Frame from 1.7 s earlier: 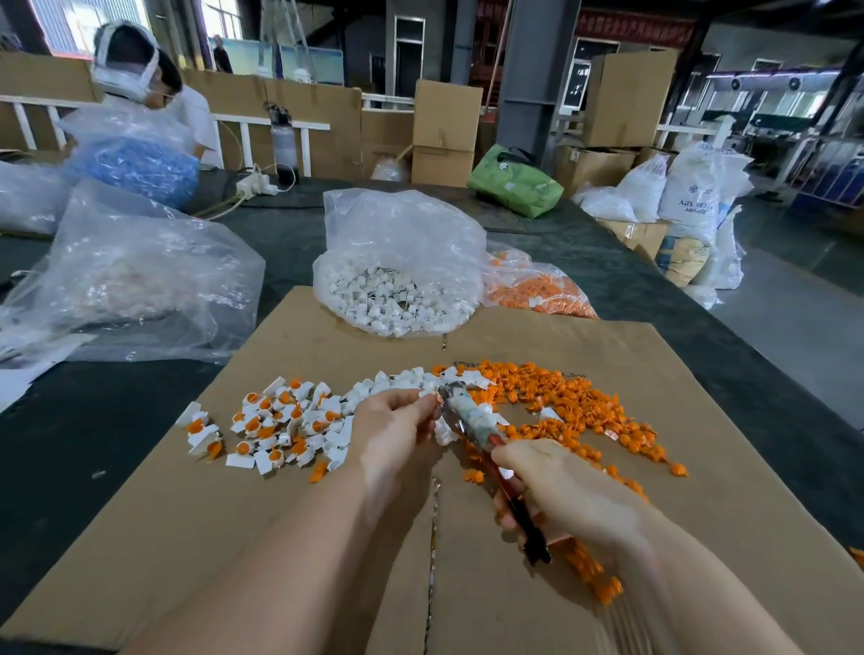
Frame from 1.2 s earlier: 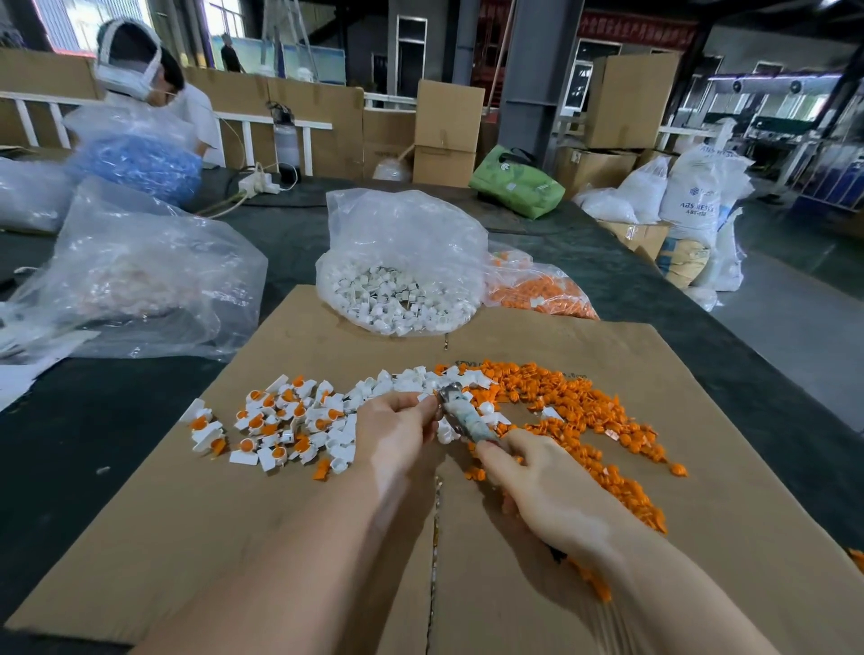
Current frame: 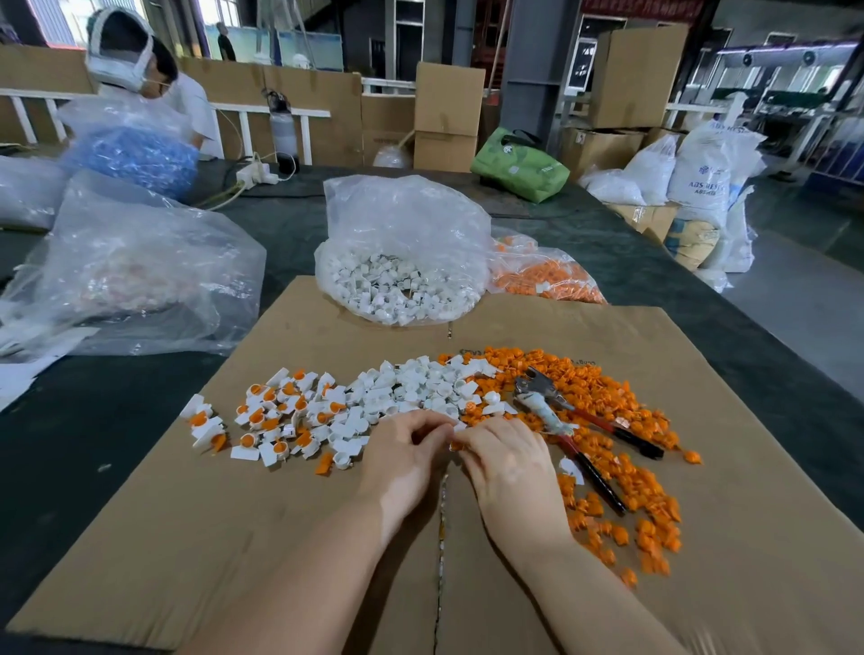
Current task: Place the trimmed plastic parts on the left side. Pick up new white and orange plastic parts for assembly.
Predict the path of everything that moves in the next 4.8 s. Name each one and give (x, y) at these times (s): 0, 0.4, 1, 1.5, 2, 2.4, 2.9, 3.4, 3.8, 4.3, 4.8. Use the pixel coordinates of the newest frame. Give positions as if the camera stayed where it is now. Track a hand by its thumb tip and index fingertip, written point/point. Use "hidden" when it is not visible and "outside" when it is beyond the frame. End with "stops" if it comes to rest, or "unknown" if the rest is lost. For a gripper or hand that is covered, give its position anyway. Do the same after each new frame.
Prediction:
assembled white and orange part: (456, 428) (455, 443) (440, 432) (341, 395) stops
left hand: (450, 423)/(463, 424) (466, 453)/(466, 424) (452, 434)/(454, 423) (342, 398)/(348, 384) (426, 416)/(431, 398) (446, 386)/(433, 371) (450, 401)/(448, 390) (460, 426)/(467, 412) (461, 434)/(472, 433) (463, 433)/(464, 436) (458, 437)/(459, 443)
right hand: (464, 452)/(457, 444) (479, 449)/(469, 435) (487, 448)/(480, 440) (486, 462)/(492, 466) (477, 467)/(487, 464) (481, 452)/(485, 454) (481, 447)/(485, 450) (481, 443)/(485, 446) (488, 439)/(490, 445) (479, 439)/(481, 441) (474, 451)/(488, 462)

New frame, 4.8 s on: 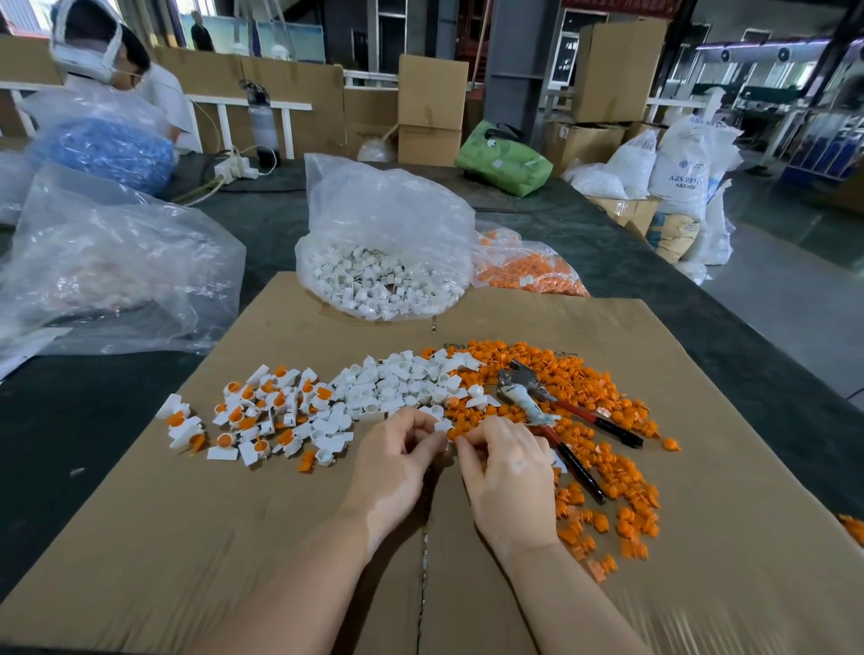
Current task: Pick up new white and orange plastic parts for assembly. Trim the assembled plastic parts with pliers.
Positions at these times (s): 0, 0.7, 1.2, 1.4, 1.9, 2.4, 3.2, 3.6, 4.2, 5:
pliers with red and black handles: (555, 416) (555, 416) (555, 416) (555, 416) (555, 416) (555, 416) (554, 411) (512, 408) (479, 434) (483, 435)
white plastic housing: (444, 427) (443, 428) (440, 432) (439, 432) (440, 426) (438, 426) (439, 416) (435, 396) (421, 386) (425, 386)
orange plastic insert: (454, 435) (452, 436) (446, 434) (447, 435) (450, 434) (449, 434) (449, 422) (434, 395) hidden hidden
left hand: (442, 431)/(443, 437) (442, 431)/(445, 437) (432, 425)/(443, 424) (435, 426)/(446, 430) (445, 427)/(442, 426) (446, 427)/(441, 428) (445, 415)/(439, 419) (433, 397)/(429, 408) (417, 394)/(416, 399) (419, 392)/(420, 394)
right hand: (458, 444)/(471, 455) (451, 443)/(458, 457) (448, 443)/(444, 410) (450, 441)/(441, 417) (449, 438)/(452, 414) (448, 441)/(447, 417) (538, 425)/(574, 414) (506, 404)/(516, 424) (478, 437)/(488, 471) (463, 416)/(476, 458)

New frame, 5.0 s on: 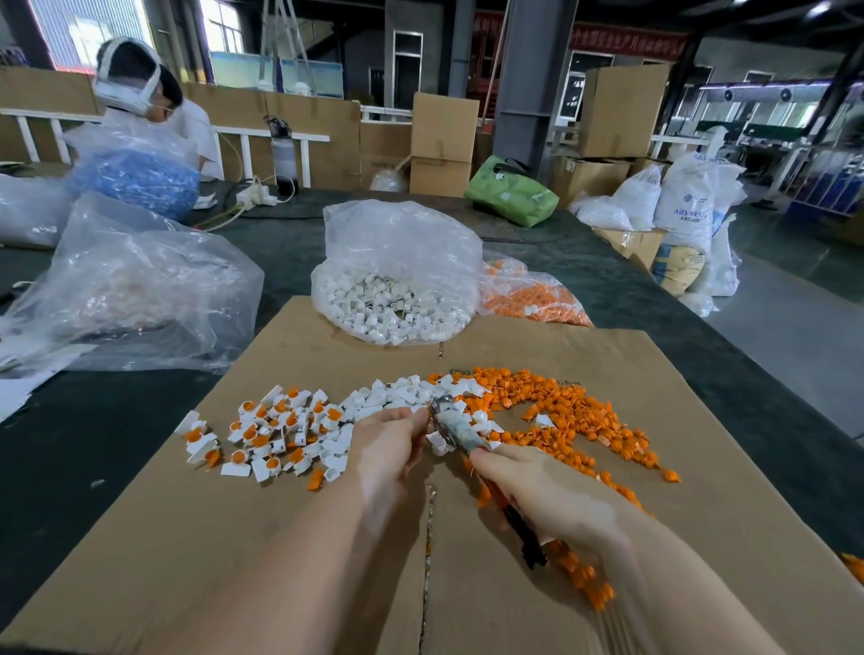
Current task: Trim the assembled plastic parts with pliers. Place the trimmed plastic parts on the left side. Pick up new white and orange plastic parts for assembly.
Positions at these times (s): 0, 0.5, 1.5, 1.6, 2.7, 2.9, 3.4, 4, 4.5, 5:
pliers with red and black handles: (486, 459) (486, 459) (537, 447) (533, 443) (556, 449) stops
white plastic housing: (431, 411) (432, 412) (437, 441) (438, 442) (450, 451) (445, 448) (330, 402) hidden hidden hidden
orange plastic insert: hidden hidden (437, 452) (438, 452) (451, 461) (447, 458) (332, 405) hidden hidden hidden
left hand: (425, 416)/(426, 418) (427, 417)/(420, 420) (424, 433)/(435, 427) (428, 433)/(438, 432) (454, 472)/(462, 442) (449, 467)/(456, 440) (334, 402)/(337, 396) (435, 434)/(444, 404) (440, 444)/(431, 423) (437, 445)/(437, 422)
right hand: (467, 440)/(479, 482) (463, 448)/(488, 479) (516, 447)/(559, 419) (511, 455)/(541, 421) (490, 478)/(485, 468) (467, 472)/(464, 465) (493, 477)/(489, 469) (500, 477)/(499, 460) (473, 486)/(480, 485) (479, 470)/(482, 476)

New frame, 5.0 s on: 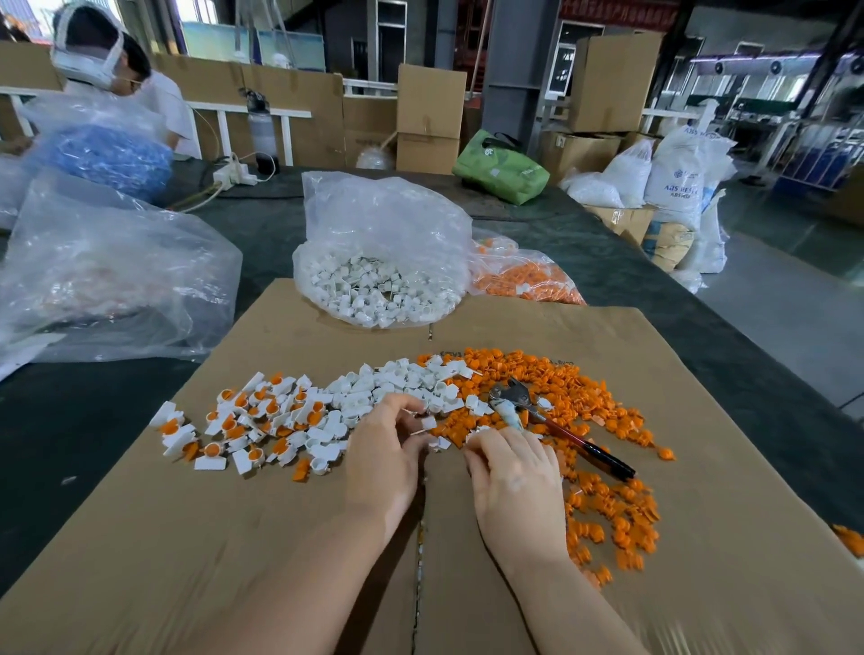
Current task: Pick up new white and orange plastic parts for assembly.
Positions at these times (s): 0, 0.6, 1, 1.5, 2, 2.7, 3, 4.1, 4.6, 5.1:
pliers with red and black handles: (551, 429) (551, 429) (551, 429) (551, 429) (551, 429) (551, 429) (551, 429) (536, 433) (528, 426) (529, 420)
white plastic housing: (427, 424) (449, 438) (450, 435) (449, 441) (452, 448) (442, 442) (443, 442) (441, 432) (440, 429) (432, 418)
left hand: (428, 430)/(428, 407) (457, 448)/(440, 442) (456, 440)/(447, 451) (450, 441)/(451, 437) (451, 448)/(454, 452) (440, 436)/(450, 436) (442, 436)/(449, 439) (448, 429)/(449, 436) (450, 427)/(452, 433) (439, 413)/(436, 426)
right hand: (472, 455)/(476, 461) (474, 447)/(482, 455) (469, 444)/(474, 462) (466, 449)/(474, 466) (467, 467)/(480, 483) (458, 459)/(452, 436) (457, 462)/(455, 440) (512, 437)/(551, 417) (521, 440)/(556, 426) (536, 424)/(549, 413)

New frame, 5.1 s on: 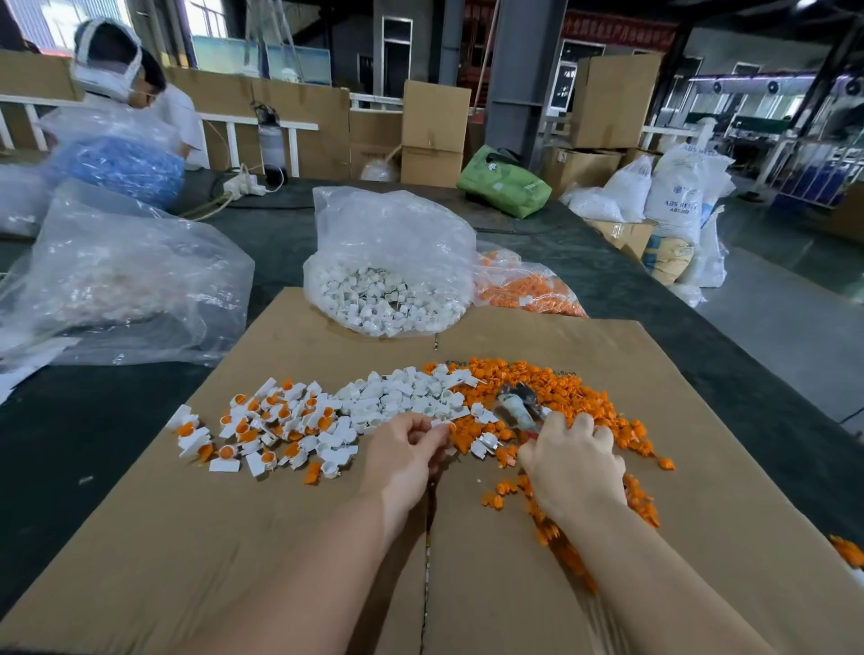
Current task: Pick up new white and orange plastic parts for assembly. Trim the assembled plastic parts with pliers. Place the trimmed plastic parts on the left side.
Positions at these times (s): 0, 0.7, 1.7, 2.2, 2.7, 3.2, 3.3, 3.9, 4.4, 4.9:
pliers with red and black handles: (533, 428) (488, 433) (488, 432) (493, 424) (537, 424) (549, 433) stops
white plastic housing: (439, 424) (427, 389) (426, 391) (422, 394) (439, 431) (442, 434) (442, 437) (437, 444) stops
orange plastic insert: hidden (427, 390) (426, 392) (424, 395) (439, 440) (447, 444) (444, 445) hidden hidden (440, 453)
left hand: (446, 420)/(443, 432) (420, 390)/(420, 400) (423, 396)/(422, 403) (420, 395)/(422, 404) (428, 422)/(443, 412) (445, 447)/(452, 420) (458, 466)/(461, 425) (451, 459)/(457, 430) (452, 461)/(456, 437) (458, 461)/(454, 434)
right hand: (540, 432)/(552, 421) (483, 469)/(469, 453) (478, 442)/(480, 447) (470, 430)/(479, 425) (514, 423)/(547, 401) (462, 449)/(460, 450) (460, 445)/(457, 447) (450, 454)/(453, 458) (452, 452)/(453, 456) (459, 452)/(451, 453)

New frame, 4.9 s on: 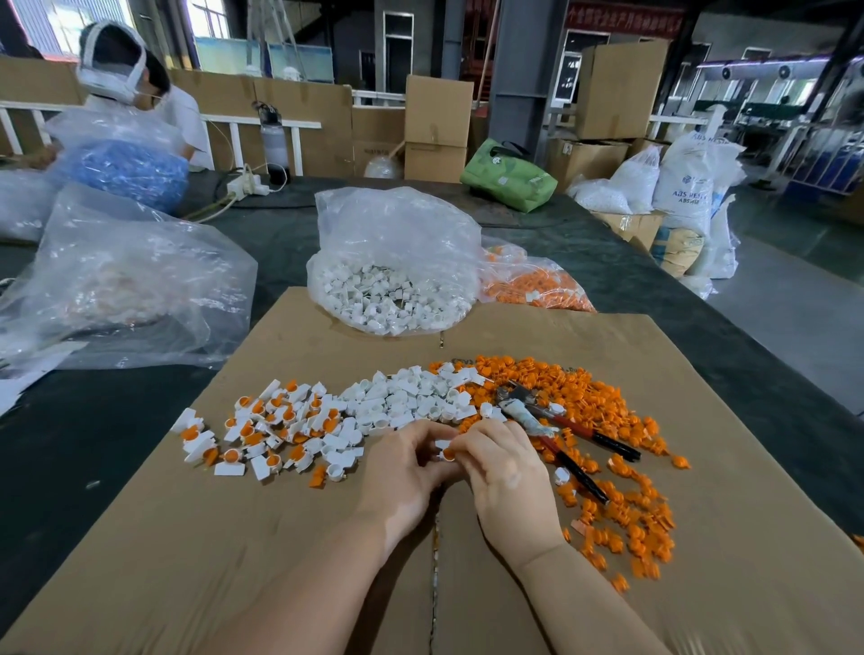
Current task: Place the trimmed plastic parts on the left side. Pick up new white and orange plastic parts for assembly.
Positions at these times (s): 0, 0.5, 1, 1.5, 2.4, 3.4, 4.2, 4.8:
white plastic housing: (443, 444) (388, 396) hidden hidden hidden hidden hidden hidden
orange plastic insert: (447, 454) (392, 396) hidden hidden hidden hidden hidden hidden
left hand: (466, 462)/(461, 434) (400, 400)/(410, 397) (335, 392)/(338, 374) (453, 427)/(456, 409) (461, 430)/(462, 416) (452, 442)/(455, 443) (443, 443)/(459, 422) (453, 428)/(452, 420)
right hand: (467, 453)/(458, 454) (494, 459)/(491, 451) (479, 466)/(473, 440) (480, 459)/(476, 450) (487, 454)/(482, 434) (471, 453)/(486, 467) (462, 446)/(454, 423) (460, 447)/(455, 422)

